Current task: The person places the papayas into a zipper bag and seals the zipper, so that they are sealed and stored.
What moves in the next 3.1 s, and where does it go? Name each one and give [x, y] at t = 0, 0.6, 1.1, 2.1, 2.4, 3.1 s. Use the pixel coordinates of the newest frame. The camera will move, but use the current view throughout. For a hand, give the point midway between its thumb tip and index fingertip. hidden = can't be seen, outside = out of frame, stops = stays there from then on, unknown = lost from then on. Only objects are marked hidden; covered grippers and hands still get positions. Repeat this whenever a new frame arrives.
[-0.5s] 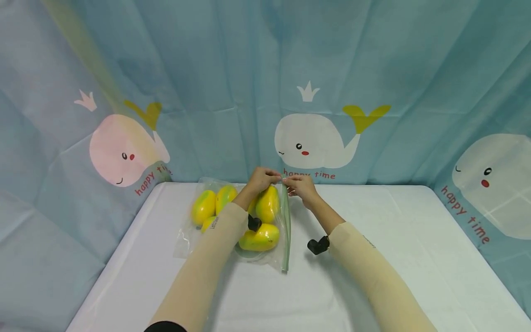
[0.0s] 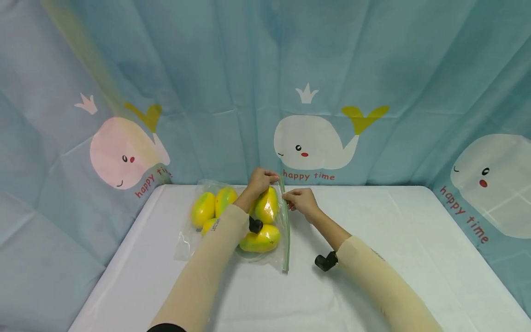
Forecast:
clear zipper bag of yellow papayas: [237, 225] [240, 226] [245, 227] [250, 227] stops
right hand: [278, 198] [286, 253] [299, 273] [304, 272] [302, 261] [311, 237]

